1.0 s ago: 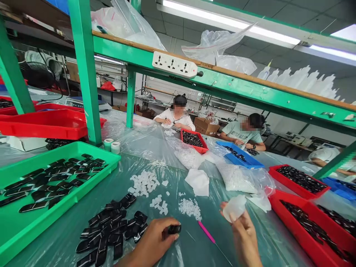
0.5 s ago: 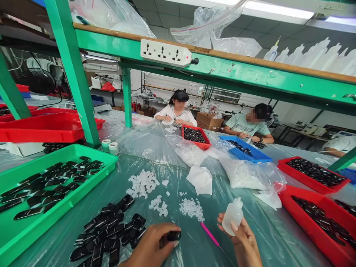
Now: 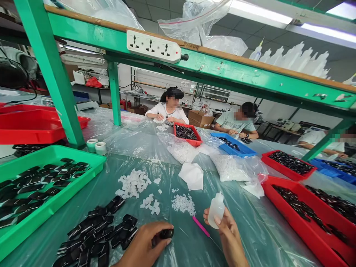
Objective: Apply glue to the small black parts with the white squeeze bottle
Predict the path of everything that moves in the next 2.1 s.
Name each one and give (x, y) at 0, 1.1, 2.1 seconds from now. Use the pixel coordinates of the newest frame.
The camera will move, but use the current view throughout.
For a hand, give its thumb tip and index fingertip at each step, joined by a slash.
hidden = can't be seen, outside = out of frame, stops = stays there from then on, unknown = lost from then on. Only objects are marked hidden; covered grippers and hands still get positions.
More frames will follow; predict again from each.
left hand: (171, 238)/(175, 229) (172, 241)/(176, 231) (172, 241)/(169, 241)

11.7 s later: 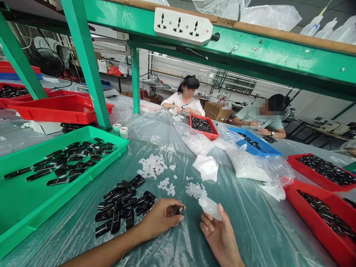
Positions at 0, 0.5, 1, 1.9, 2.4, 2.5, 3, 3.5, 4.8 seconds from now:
white squeeze bottle: (210, 208) (206, 213) (206, 216) (206, 218) (207, 216) (207, 215) stops
right hand: (218, 204)/(214, 209) (211, 207)/(202, 207) (207, 214)/(203, 210) (206, 215)/(204, 211) (210, 211)/(203, 210) (213, 209)/(203, 209) (216, 207)/(204, 206) (209, 210)/(203, 208) (214, 206)/(203, 207)

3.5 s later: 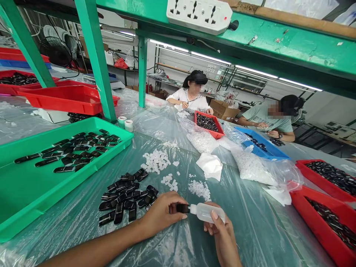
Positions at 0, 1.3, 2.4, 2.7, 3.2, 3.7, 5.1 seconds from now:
white squeeze bottle: (209, 213) (210, 211) (208, 218) (211, 213) (222, 202) (232, 201) (232, 202)
small black plastic part: (182, 208) (182, 209) (181, 209) (182, 206) (181, 206) (182, 209) (184, 219)
pink-handled needle tool: hidden hidden (218, 217) (218, 217) (218, 217) (218, 217) (225, 232)
left hand: (189, 217)/(191, 210) (187, 214)/(192, 208) (187, 216)/(188, 209) (187, 213)/(188, 207) (185, 212)/(188, 209) (183, 215)/(191, 214) (187, 225)/(198, 224)
right hand: (213, 209)/(206, 206) (218, 206)/(206, 205) (209, 216)/(208, 211) (218, 209)/(208, 204) (219, 206)/(218, 195) (229, 202)/(239, 200) (226, 233)/(223, 229)

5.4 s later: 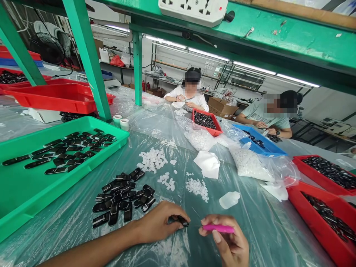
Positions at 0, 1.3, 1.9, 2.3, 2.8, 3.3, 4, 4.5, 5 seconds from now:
small black plastic part: (180, 220) (180, 218) (181, 222) (183, 234) (182, 230) (183, 211) (179, 214) (179, 209) (179, 205)
pink-handled needle tool: (217, 228) hidden (210, 212) hidden hidden hidden hidden (205, 212) (205, 212)
left hand: (183, 225)/(195, 225) (185, 225)/(195, 223) (186, 231)/(194, 227) (187, 245)/(199, 241) (186, 241)/(195, 234) (188, 217)/(191, 224) (189, 218)/(189, 223) (185, 212)/(180, 226) (186, 208)/(190, 211)

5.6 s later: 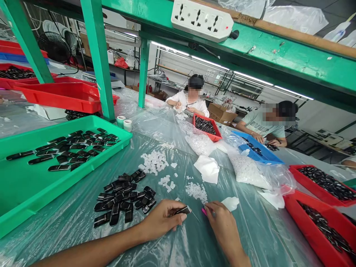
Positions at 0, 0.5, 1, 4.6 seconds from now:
left hand: (189, 214)/(189, 225) (190, 220)/(195, 223) (190, 215)/(192, 226) outside
right hand: (209, 206)/(203, 209) (196, 215)/(193, 213) (194, 220)/(189, 212) (202, 247)/(198, 237)

